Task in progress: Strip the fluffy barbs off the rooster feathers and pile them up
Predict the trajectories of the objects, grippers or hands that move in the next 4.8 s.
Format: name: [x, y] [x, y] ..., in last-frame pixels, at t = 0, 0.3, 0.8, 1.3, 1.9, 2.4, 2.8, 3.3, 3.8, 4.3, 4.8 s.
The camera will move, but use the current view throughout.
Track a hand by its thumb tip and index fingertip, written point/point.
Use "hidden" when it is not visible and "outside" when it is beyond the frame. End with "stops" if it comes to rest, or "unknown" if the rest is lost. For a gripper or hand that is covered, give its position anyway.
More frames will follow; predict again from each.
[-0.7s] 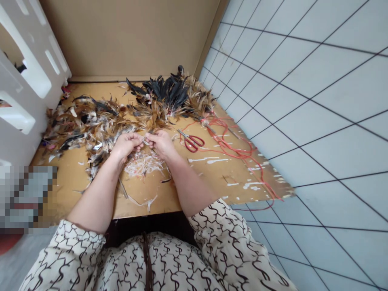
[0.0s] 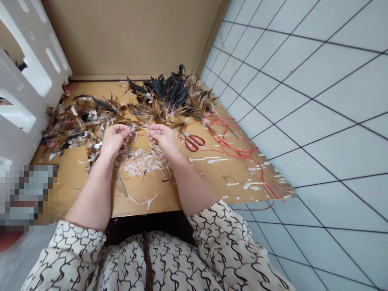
brown feather tuft with pale fluff: hidden hidden hidden hidden [132, 133] [138, 136] [141, 131] [137, 133] [140, 135] stops
left hand: [132, 129]/[130, 131] [125, 131]/[124, 132] [129, 140]/[129, 138] [125, 138]/[127, 138] [127, 137]/[130, 137] [132, 138]/[134, 138] [134, 128]/[130, 133] [144, 134]/[134, 137] [142, 139]/[139, 139] [139, 138]/[136, 139] [135, 139]/[138, 134]
right hand: [147, 131]/[149, 129] [144, 135]/[145, 134] [142, 140]/[139, 141] [141, 141]/[138, 142] [143, 138]/[139, 136] [143, 138]/[140, 139] [142, 135]/[143, 139] [137, 138]/[139, 139] [139, 138]/[143, 137] stops

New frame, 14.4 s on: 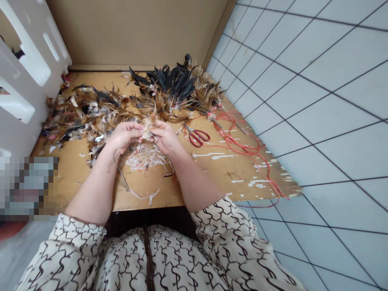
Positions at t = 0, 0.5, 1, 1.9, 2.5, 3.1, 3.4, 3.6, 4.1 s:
slender brown feather tuft: hidden hidden hidden hidden [130, 117] [147, 124] [143, 126] stops
left hand: [147, 133]/[143, 131] [145, 136]/[144, 133] [144, 150]/[148, 147] [136, 130]/[140, 125] [124, 116]/[124, 114] [144, 131]/[140, 128] [147, 134]/[141, 129] [147, 133]/[140, 131] [145, 129]/[139, 131]
right hand: [145, 129]/[148, 127] [145, 125]/[150, 127] [142, 128]/[148, 131] [144, 134]/[143, 129] [141, 134]/[141, 123] [141, 127]/[145, 130] stops

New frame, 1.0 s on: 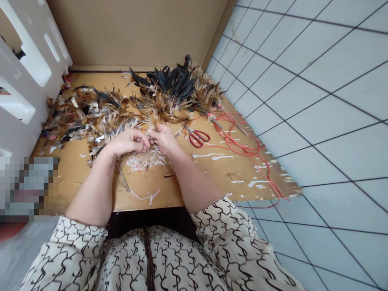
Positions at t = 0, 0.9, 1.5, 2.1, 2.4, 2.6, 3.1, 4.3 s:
slender brown feather tuft: hidden hidden [130, 117] [147, 125] [143, 127] [144, 125] [143, 126] [145, 130]
left hand: [145, 150]/[149, 148] [136, 130]/[140, 126] [124, 117]/[124, 115] [145, 132]/[141, 129] [148, 134]/[141, 130] [148, 133]/[140, 132] [146, 129]/[139, 132] [145, 136]/[140, 136]
right hand: [143, 129]/[148, 131] [144, 134]/[143, 130] [141, 135]/[141, 124] [141, 128]/[146, 130] stops

